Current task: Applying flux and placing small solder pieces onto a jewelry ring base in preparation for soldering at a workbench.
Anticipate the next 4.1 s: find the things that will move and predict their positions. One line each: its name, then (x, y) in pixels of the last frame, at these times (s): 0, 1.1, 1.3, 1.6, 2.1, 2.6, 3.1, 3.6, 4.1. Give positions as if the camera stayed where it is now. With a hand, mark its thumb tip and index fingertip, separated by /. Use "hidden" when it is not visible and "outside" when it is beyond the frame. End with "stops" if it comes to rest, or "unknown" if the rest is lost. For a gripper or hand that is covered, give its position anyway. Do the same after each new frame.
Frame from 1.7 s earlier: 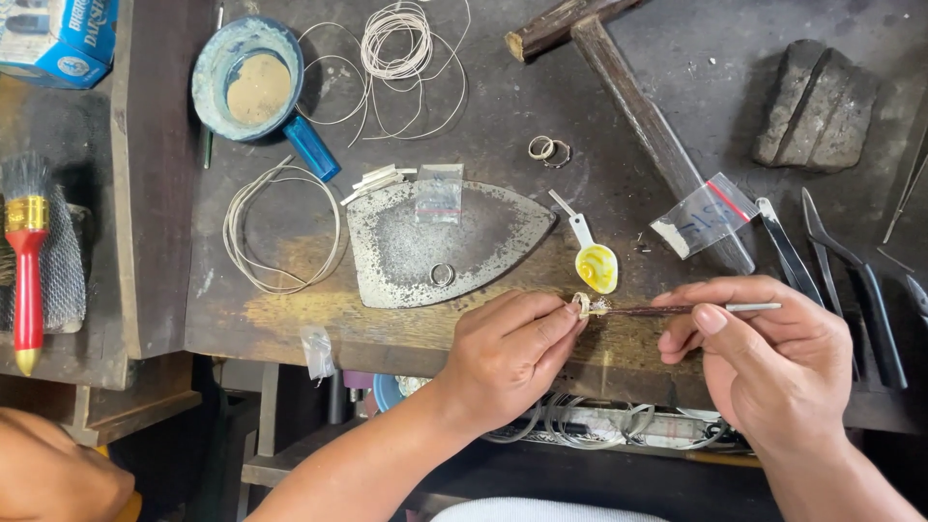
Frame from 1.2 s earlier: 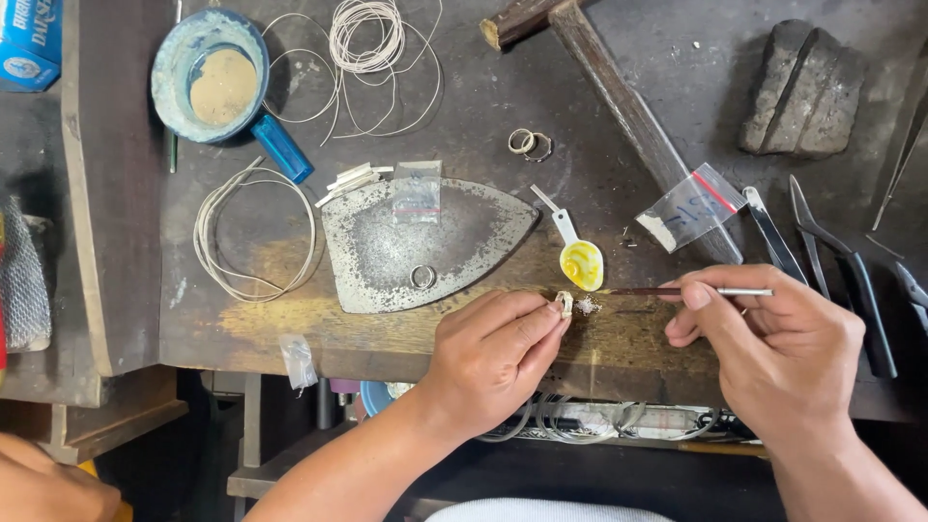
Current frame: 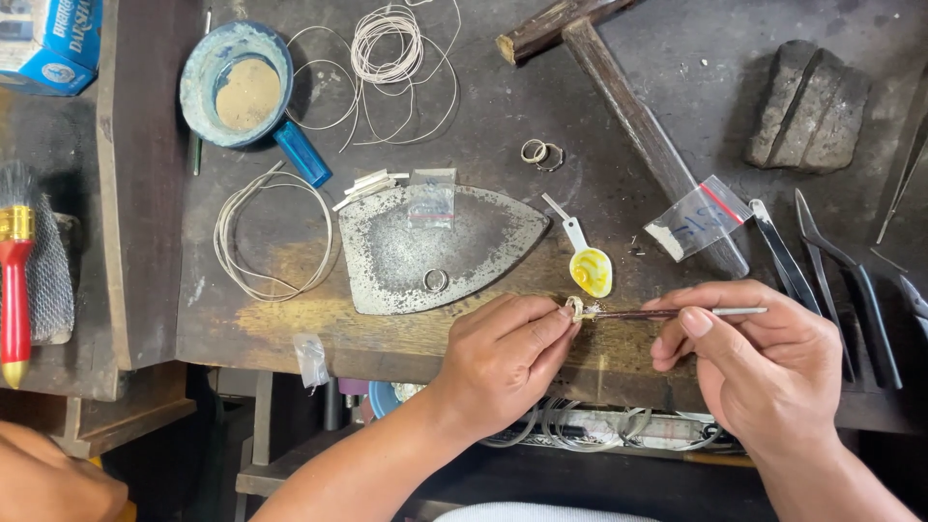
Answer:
silver ring base: (574, 309) (576, 310) (576, 311) (576, 311) (576, 317) (583, 323) (593, 356) (591, 342) (594, 346)
thin brown brush with silver end: (679, 313) (682, 314) (682, 315) (683, 314) (686, 315) (693, 317) (695, 322) (701, 333) (693, 338)
left hand: (576, 322)/(570, 317) (573, 321)/(572, 317) (573, 321)/(572, 317) (574, 322)/(572, 317) (579, 328)/(574, 330) (571, 333)/(575, 324) (588, 361)/(589, 351) (579, 355)/(583, 345) (579, 357)/(583, 347)
right hand: (688, 312)/(675, 304) (691, 312)/(679, 307) (691, 312)/(678, 304) (693, 312)/(680, 304) (706, 313)/(687, 303) (717, 315)/(691, 307) (727, 315)/(690, 312) (737, 330)/(705, 322) (717, 335)/(696, 332)

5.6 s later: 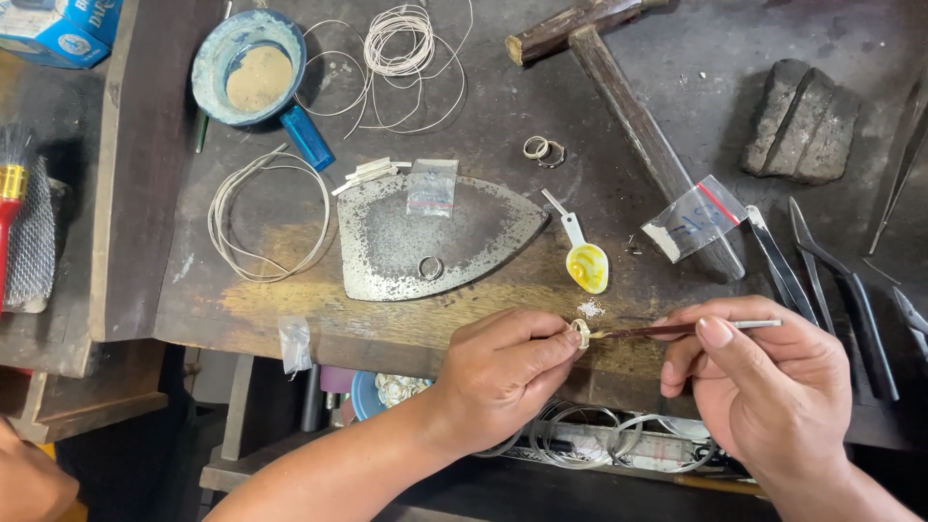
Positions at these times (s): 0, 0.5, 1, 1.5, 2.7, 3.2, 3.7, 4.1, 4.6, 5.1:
silver ring base: (580, 334) (581, 335) (579, 331) (580, 335) (562, 320) stops
thin brown brush with silver end: (684, 329) (688, 331) (702, 330) (685, 333) (675, 272) (663, 269) (687, 283) (670, 321) (661, 322) (663, 322)
left hand: (577, 347)/(575, 345) (576, 345)/(575, 346) (568, 335)/(566, 333) (566, 338)/(568, 333) (551, 323)/(554, 317) (555, 322)/(552, 319) (553, 318)/(551, 325) (550, 321)/(548, 334) stops
right hand: (707, 330)/(685, 319) (716, 330)/(688, 322) (739, 326)/(708, 322) (707, 333)/(681, 322) (689, 265)/(675, 268) (669, 266)/(657, 262) (698, 280)/(685, 279) (691, 326)/(674, 312) (673, 324)/(656, 317) (678, 322)/(662, 319)

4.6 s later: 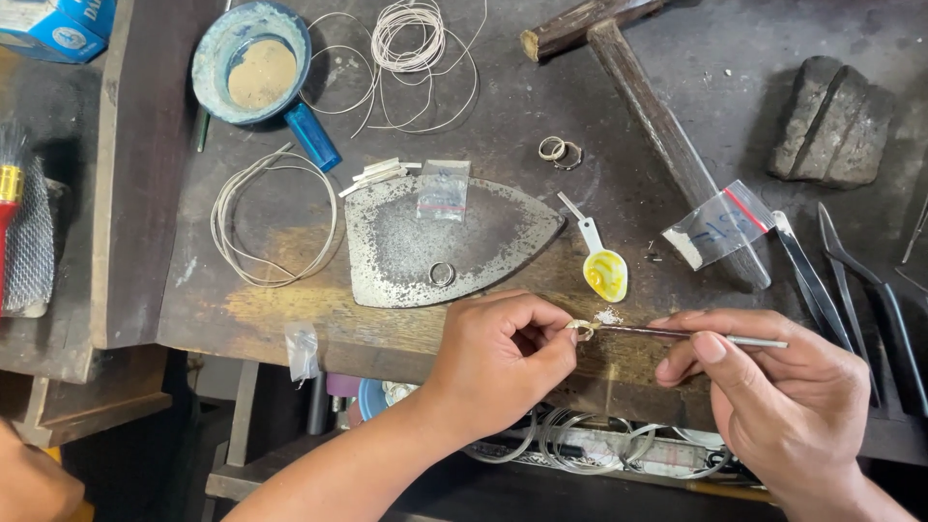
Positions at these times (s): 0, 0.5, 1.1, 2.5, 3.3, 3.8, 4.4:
thin brown brush with silver end: (687, 335) (689, 335) (688, 288) (686, 341) (688, 348) (683, 348) (695, 345)
right hand: (701, 338)/(682, 329) (706, 336)/(688, 331) (698, 288)/(689, 276) (704, 348)/(688, 335) (702, 362)/(692, 335) (694, 362)/(682, 336) (711, 365)/(699, 333)

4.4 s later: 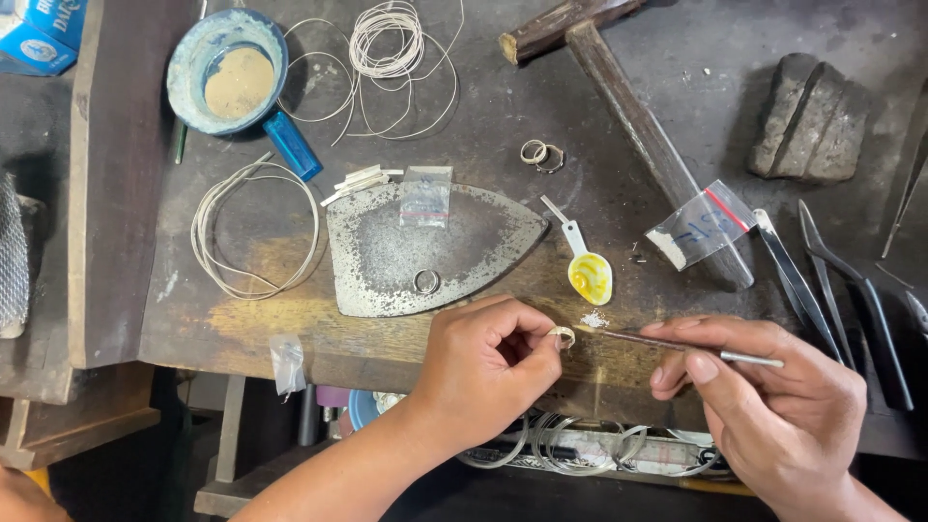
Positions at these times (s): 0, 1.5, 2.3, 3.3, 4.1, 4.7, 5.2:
thin brown brush with silver end: (679, 347) (689, 336) (682, 337) (690, 318) (693, 316) (690, 318) (688, 334)
left hand: (551, 341)/(544, 357) (562, 339)/(562, 348) (561, 338)/(558, 348) (549, 348)/(556, 349) (554, 345)/(561, 346) stops
right hand: (694, 367)/(682, 335) (706, 341)/(687, 325) (697, 344)/(682, 332) (695, 318)/(685, 307) (700, 314)/(693, 304) (698, 312)/(687, 306) (714, 330)/(691, 329)

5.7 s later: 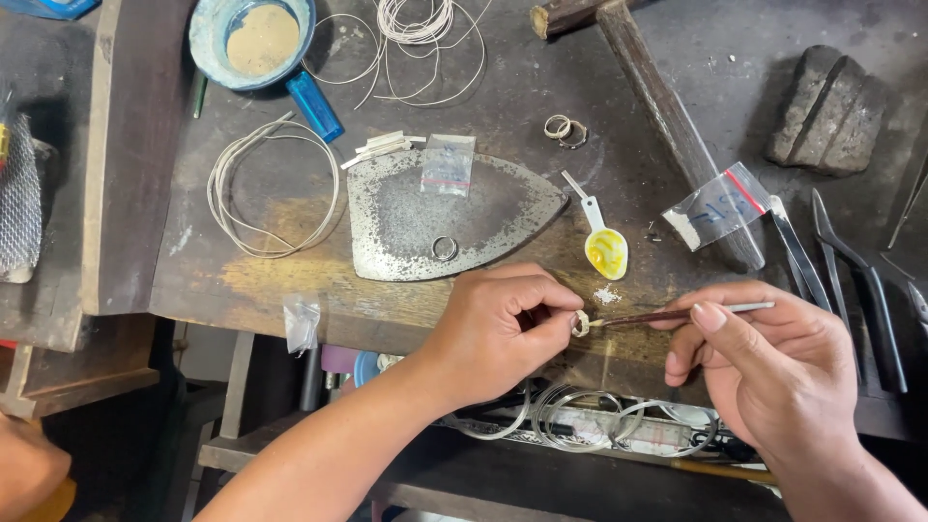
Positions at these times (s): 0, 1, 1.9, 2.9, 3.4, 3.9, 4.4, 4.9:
right hand: (700, 312)/(680, 311) (704, 315)/(685, 311) (710, 324)/(686, 312) (704, 327)/(685, 312) (707, 326)/(686, 311) (703, 332)/(684, 311) (705, 326)/(684, 311) (705, 324)/(687, 309)

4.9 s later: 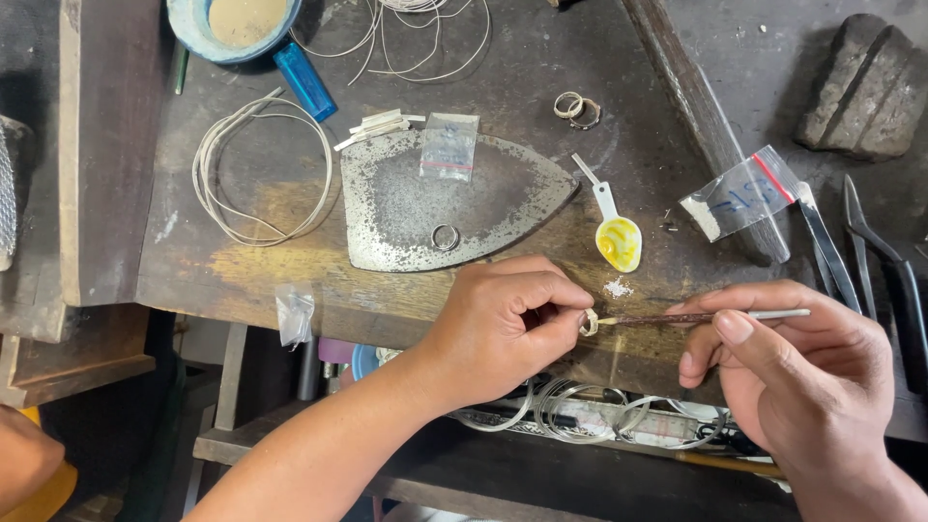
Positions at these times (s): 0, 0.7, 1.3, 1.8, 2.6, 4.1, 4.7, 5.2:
thin brown brush with silver end: (703, 316) (704, 316) (704, 317) (700, 320) (700, 321) (736, 289) stops
right hand: (725, 323)/(705, 306) (725, 320)/(707, 314) (728, 320)/(710, 314) (725, 320)/(705, 317) (725, 320)/(703, 317) (748, 283)/(740, 279) stops

